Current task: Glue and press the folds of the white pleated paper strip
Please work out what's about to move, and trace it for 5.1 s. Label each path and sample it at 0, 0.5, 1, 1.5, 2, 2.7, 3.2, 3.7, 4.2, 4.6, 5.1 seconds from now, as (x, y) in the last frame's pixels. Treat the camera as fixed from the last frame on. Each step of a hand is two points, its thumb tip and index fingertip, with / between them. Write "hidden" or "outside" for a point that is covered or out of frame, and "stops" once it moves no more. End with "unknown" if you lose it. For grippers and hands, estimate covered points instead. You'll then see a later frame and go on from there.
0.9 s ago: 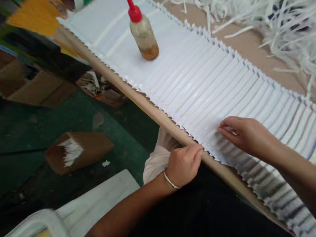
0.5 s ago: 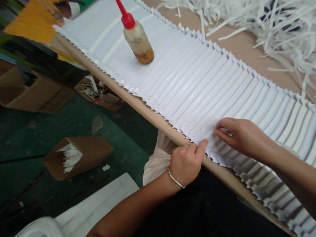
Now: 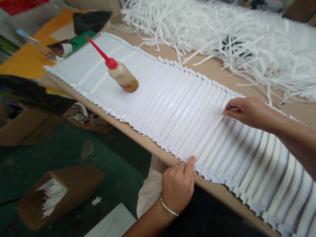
thin white paper strip: (213, 128) (214, 124) (214, 121) (211, 122) (213, 125) hidden hidden hidden hidden hidden hidden
thin white paper strip: hidden hidden hidden hidden (258, 79) (247, 114) (226, 181) (186, 161) (188, 154) (198, 129) (203, 119)
left hand: (190, 169)/(194, 157) (189, 168)/(194, 156) (187, 168)/(194, 156) (186, 167)/(194, 156) (186, 169)/(194, 158) (218, 177)/(224, 166) (198, 169)/(200, 176) (181, 169)/(184, 168) (186, 164)/(190, 152) stops
right hand: (224, 113)/(227, 114) (220, 114)/(222, 116) (233, 95)/(234, 96) (229, 96)/(230, 98) (256, 83)/(251, 81) unknown

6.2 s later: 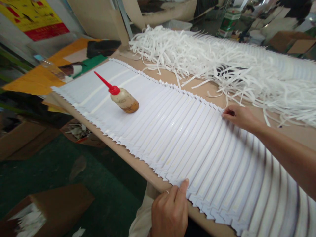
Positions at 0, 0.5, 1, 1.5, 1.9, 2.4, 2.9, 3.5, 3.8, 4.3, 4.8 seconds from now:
thin white paper strip: hidden (223, 97) (242, 112) (249, 181) (226, 177) (207, 164) (205, 162) (203, 144) (202, 143) stops
left hand: (181, 195)/(188, 181) (180, 196)/(188, 182) (177, 201)/(187, 189) (228, 226)/(232, 210) (193, 205)/(196, 214) (176, 201)/(180, 200) (179, 194)/(183, 180) (177, 194)/(183, 180) (175, 193)/(182, 180) (175, 192)/(182, 181) (174, 191)/(181, 179)
right hand: (223, 115)/(224, 117) (224, 101)/(221, 100) (246, 104)/(246, 105) (244, 221)/(244, 228) (199, 200)/(201, 201) (191, 171)/(195, 170) (190, 169)/(193, 168) (211, 134)/(214, 135) (209, 133)/(211, 134) (219, 120)/(221, 120) (218, 114)/(220, 115)

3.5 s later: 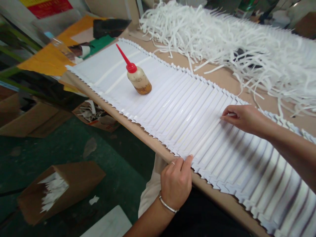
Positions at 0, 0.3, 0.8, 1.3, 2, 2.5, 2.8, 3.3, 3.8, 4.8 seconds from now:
thin white paper strip: hidden hidden hidden hidden (258, 104) (255, 98) (256, 139) (215, 146) (204, 141) (207, 125)
left hand: (187, 167)/(192, 157) (185, 166)/(192, 156) (185, 165)/(192, 156) (185, 163)/(191, 155) (183, 164)/(189, 156) (189, 170)/(195, 165) (223, 177)/(227, 169) (191, 163)/(194, 169) (183, 165)/(186, 159) (183, 161)/(188, 151)
right hand: (222, 118)/(224, 119) (220, 117)/(222, 119) (230, 105)/(232, 106) (230, 100)/(231, 102) (253, 90)/(249, 89) (258, 108)/(258, 110) (232, 176)/(234, 183) (199, 152)/(201, 154) (196, 142)/(199, 143) (220, 112)/(223, 114)

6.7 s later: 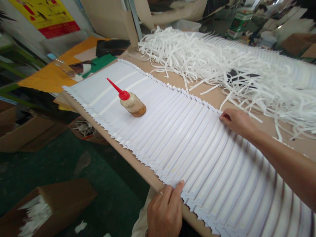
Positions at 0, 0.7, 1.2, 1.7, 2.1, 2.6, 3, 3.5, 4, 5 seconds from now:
thin white paper strip: (202, 145) (204, 152) hidden hidden hidden hidden hidden hidden hidden hidden
thin white paper strip: hidden (252, 117) (249, 199) (238, 188) (216, 196) (196, 171) (197, 168) (198, 154) (197, 149) (198, 141)
left hand: (177, 195)/(184, 183) (182, 202)/(186, 195) (244, 225)/(233, 231) (209, 223)/(213, 227) (189, 204)/(190, 208) (168, 199)/(172, 195) (175, 197)/(180, 182) (174, 193)/(180, 178) (173, 193)/(179, 178) (171, 193)/(178, 179)
right hand: (222, 117)/(224, 119) (248, 128)/(245, 128) (254, 230)/(236, 221) (268, 220)/(257, 200) (199, 201)/(202, 203) (186, 173)/(189, 175) (187, 170)/(190, 171) (208, 145)/(211, 145) (207, 138)/(209, 140) (218, 115)/(220, 116)

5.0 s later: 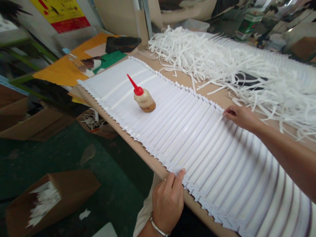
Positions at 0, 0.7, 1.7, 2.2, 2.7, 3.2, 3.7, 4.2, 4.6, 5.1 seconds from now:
thin white paper strip: hidden hidden (267, 173) (254, 219) (223, 171) (199, 172) (193, 161) (194, 158) (194, 151) (196, 141)
left hand: (177, 183)/(184, 171) (177, 183)/(184, 170) (217, 190)/(218, 186) (233, 226)/(224, 224) (204, 199)/(204, 202) (182, 182)/(185, 181) (174, 184)/(178, 177) (178, 182)/(182, 167) stops
right hand: (224, 115)/(225, 116) (221, 115)/(223, 116) (253, 171)/(249, 171) (241, 210)/(235, 203) unknown

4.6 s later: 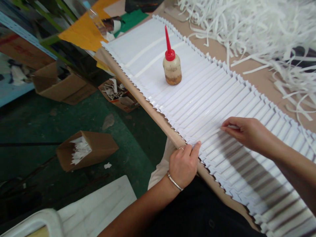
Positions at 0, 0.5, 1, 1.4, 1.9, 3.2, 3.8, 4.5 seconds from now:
thin white paper strip: (221, 129) (223, 120) (226, 117) (229, 112) (227, 114) (249, 131) hidden hidden
thin white paper strip: hidden hidden hidden hidden hidden (314, 128) (253, 166) (216, 135)
left hand: (194, 154)/(200, 142) (193, 153)/(199, 142) (193, 152)/(199, 142) (192, 151)/(199, 142) (192, 151)/(200, 142) (214, 166)/(220, 163) (213, 168)/(213, 174) (192, 148)/(195, 148)
right hand: (223, 128)/(223, 130) (231, 116)/(232, 118) (242, 106)/(244, 108) (253, 95)/(253, 98) (250, 96)/(250, 98) (308, 131)/(307, 138) (261, 165)/(260, 168) (204, 138)/(206, 140)

